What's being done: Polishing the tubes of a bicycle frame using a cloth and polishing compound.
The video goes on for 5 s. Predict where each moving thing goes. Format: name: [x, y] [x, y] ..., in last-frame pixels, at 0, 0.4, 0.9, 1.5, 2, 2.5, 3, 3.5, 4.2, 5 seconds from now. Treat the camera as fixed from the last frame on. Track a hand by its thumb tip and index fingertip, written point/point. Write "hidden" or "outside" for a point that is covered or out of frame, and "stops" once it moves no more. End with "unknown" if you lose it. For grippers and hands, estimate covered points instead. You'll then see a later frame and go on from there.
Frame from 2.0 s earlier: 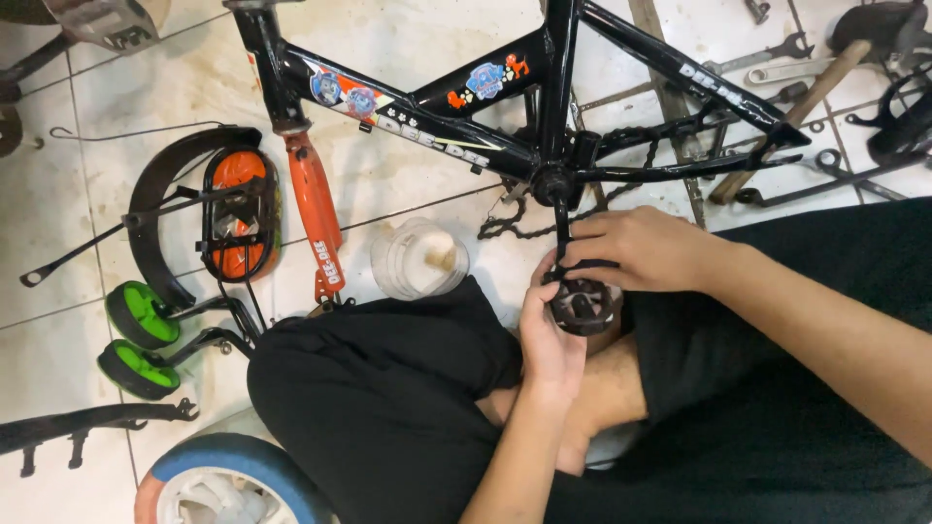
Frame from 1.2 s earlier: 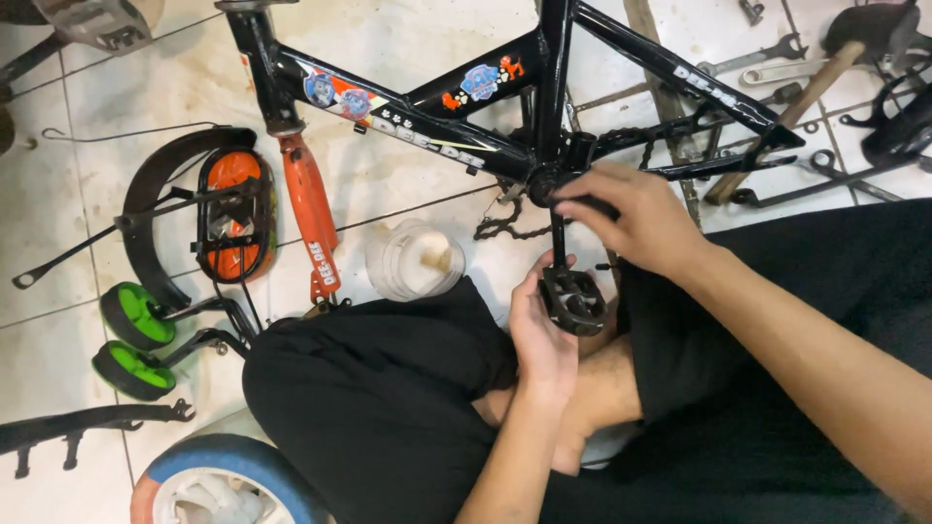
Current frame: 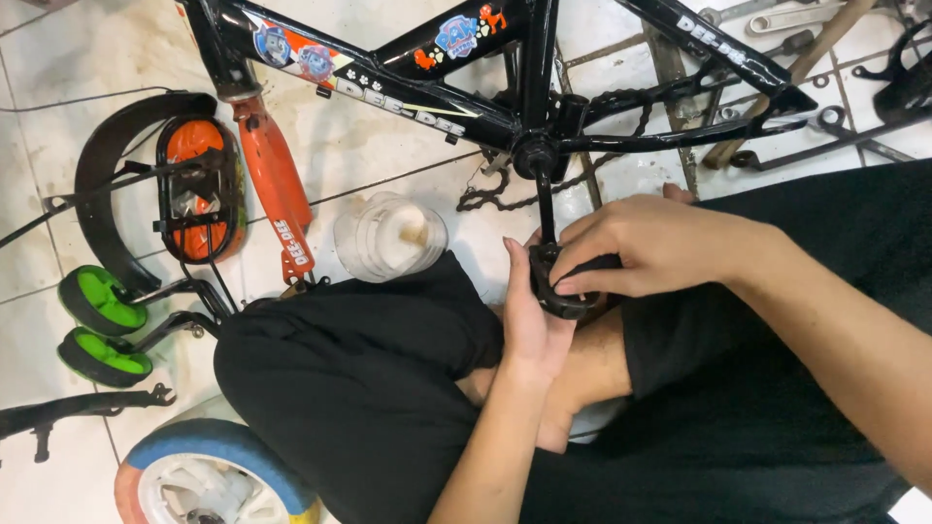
dark navy cloth: [594, 266] [612, 246] [584, 260] [576, 250] [597, 248] [594, 254] [596, 234] [599, 251] [577, 242] [576, 235]
left hand: [504, 233]/[544, 218] [502, 239]/[540, 225] [518, 241]/[533, 222] [511, 238]/[542, 219] [500, 248]/[525, 240] [518, 249]/[540, 246] [521, 245]/[541, 231] [517, 251]/[531, 240] [517, 250]/[533, 233] [524, 249]/[536, 226]
right hand: [570, 284]/[551, 293] [579, 271]/[562, 280] [582, 287]/[586, 256] [569, 275]/[577, 248] [581, 273]/[577, 261] [585, 282]/[584, 267] [586, 252]/[587, 236] [578, 282]/[562, 277] [565, 261]/[561, 248] [564, 259]/[561, 244]

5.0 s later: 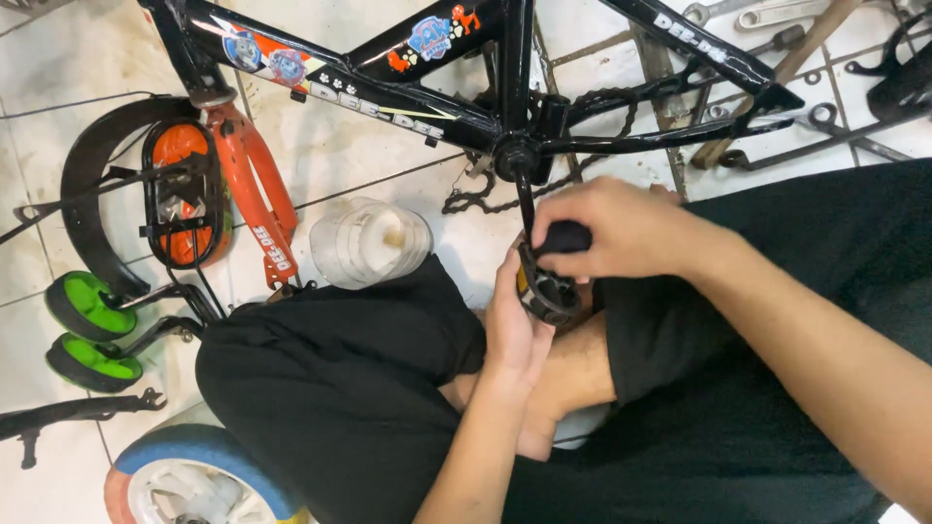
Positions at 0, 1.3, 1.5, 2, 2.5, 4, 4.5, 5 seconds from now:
dark navy cloth: [564, 239] [525, 237] [553, 222] [615, 147] [599, 286] [605, 295] [611, 285] [619, 288]
left hand: [513, 252]/[527, 228] [528, 248]/[477, 229] [544, 238]/[466, 208] [606, 201]/[556, 171] [597, 312]/[555, 234] [584, 306]/[562, 243] [583, 308]/[566, 243] [584, 313]/[568, 249]
right hand: [551, 262]/[548, 248] [581, 219]/[572, 211] [598, 171]/[585, 181] [629, 143]/[603, 128] [623, 300]/[575, 282] [619, 313]/[580, 275] [615, 303]/[585, 280] [627, 304]/[597, 281]

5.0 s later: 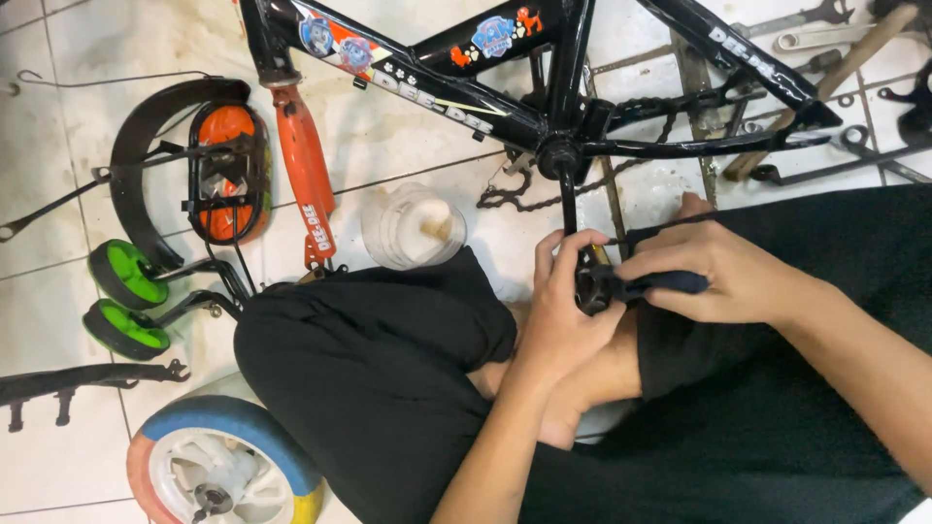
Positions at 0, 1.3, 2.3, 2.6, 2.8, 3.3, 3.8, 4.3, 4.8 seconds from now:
dark navy cloth: [648, 284] [631, 268] [633, 299] [634, 281] [634, 295] [657, 239] [614, 282] [618, 282] [597, 281]
black bicycle pedal: [593, 281] [584, 275] [571, 275] stops
left hand: [613, 306]/[604, 241] [627, 308]/[567, 236] [601, 306]/[557, 244] [606, 302]/[554, 247] [605, 300]/[555, 246] [604, 301]/[551, 245] [588, 300]/[551, 249] [593, 306]/[554, 250] [603, 298]/[551, 247]
right hand: [656, 299]/[626, 276] [642, 281]/[614, 275] [655, 315]/[606, 287] [632, 298]/[602, 305] [639, 312]/[616, 316] [669, 255]/[637, 243] [627, 297]/[605, 279] [631, 296]/[609, 277] [614, 289]/[567, 274]

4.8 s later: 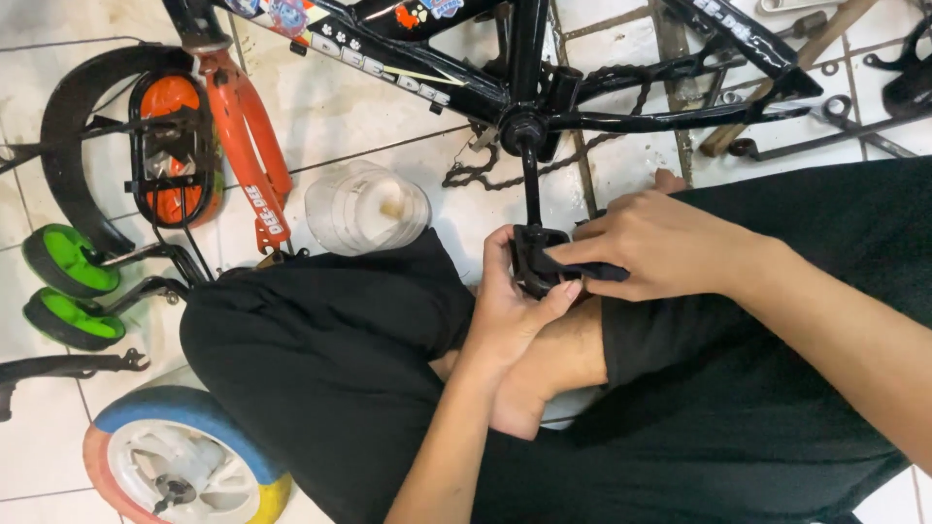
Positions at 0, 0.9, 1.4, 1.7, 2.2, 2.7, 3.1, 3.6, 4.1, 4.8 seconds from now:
dark navy cloth: [574, 268] [579, 275] [581, 261] [580, 238] [567, 243] [567, 242] [584, 245] [575, 273] [595, 266] [582, 273]
right hand: [591, 276]/[542, 261] [591, 285]/[557, 269] [602, 277]/[560, 266] [598, 260]/[555, 236] [584, 249]/[556, 242] [592, 256]/[559, 250] [607, 266]/[587, 264] [605, 278]/[560, 283] [604, 287]/[570, 281] [601, 270]/[557, 245]

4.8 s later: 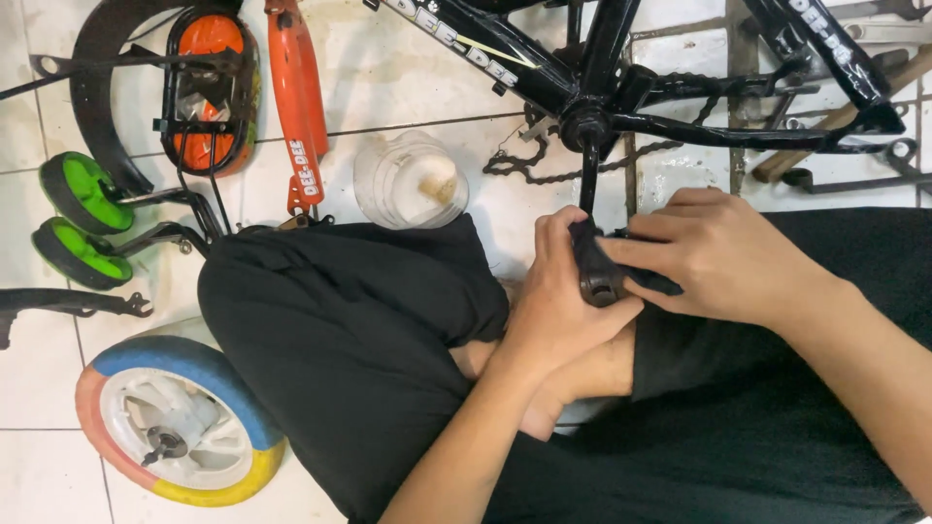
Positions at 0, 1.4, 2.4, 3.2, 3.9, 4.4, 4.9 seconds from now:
dark navy cloth: [626, 274] [649, 280] [627, 253] [607, 221] [603, 168] [654, 146] [690, 148]
black bicycle pedal: [594, 265] [597, 263] [595, 274] [601, 264] [605, 272] [613, 276] [613, 276]
left hand: [628, 292]/[583, 214] [579, 254]/[590, 249] [561, 237]/[572, 235] [611, 265]/[580, 220] [623, 276]/[599, 231] [614, 323]/[582, 246] [306, 57]/[242, 21]
right hand: [646, 272]/[604, 242] [665, 298]/[633, 272] [644, 268]/[617, 249] [654, 239]/[608, 209] [643, 213]/[606, 171] [660, 191]/[641, 131] [686, 201]/[694, 144]

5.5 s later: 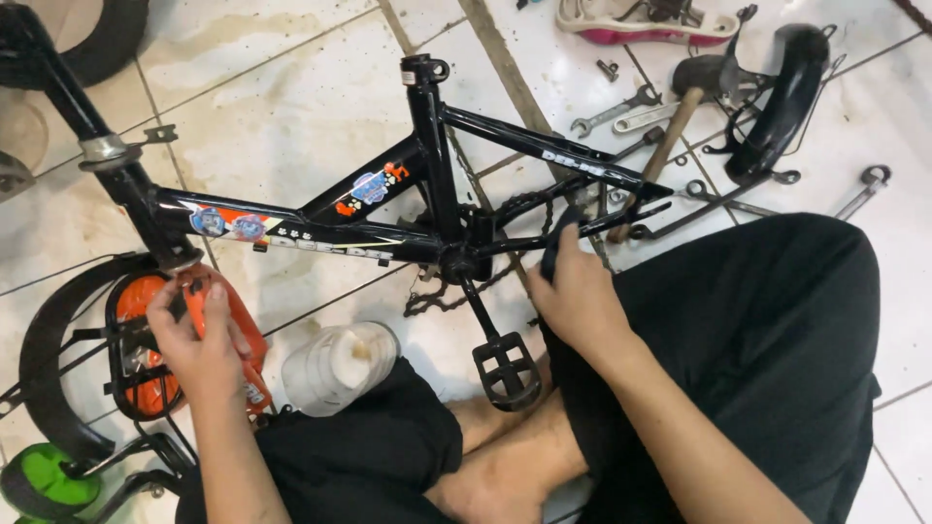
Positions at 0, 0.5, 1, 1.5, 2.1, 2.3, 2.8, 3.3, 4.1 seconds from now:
dark navy cloth: [556, 247] [614, 237] [651, 228] [635, 208] [608, 203] [584, 189] [524, 178] [442, 160] [371, 217]
left hand: [214, 292]/[182, 281] [216, 290]/[186, 277] [212, 291]/[185, 283] [207, 295]/[177, 287] [218, 297]/[196, 290] [223, 301]/[189, 292] [226, 299]/[195, 289] [221, 298]/[194, 286] [232, 305]/[179, 283]
right hand: [535, 271]/[565, 246] [577, 232]/[592, 238] [615, 212]/[622, 216] [596, 216]/[613, 207] [586, 243]/[627, 173] [561, 234]/[592, 160] [510, 226]/[533, 142] [449, 203]/[451, 118] [397, 259]/[361, 180]

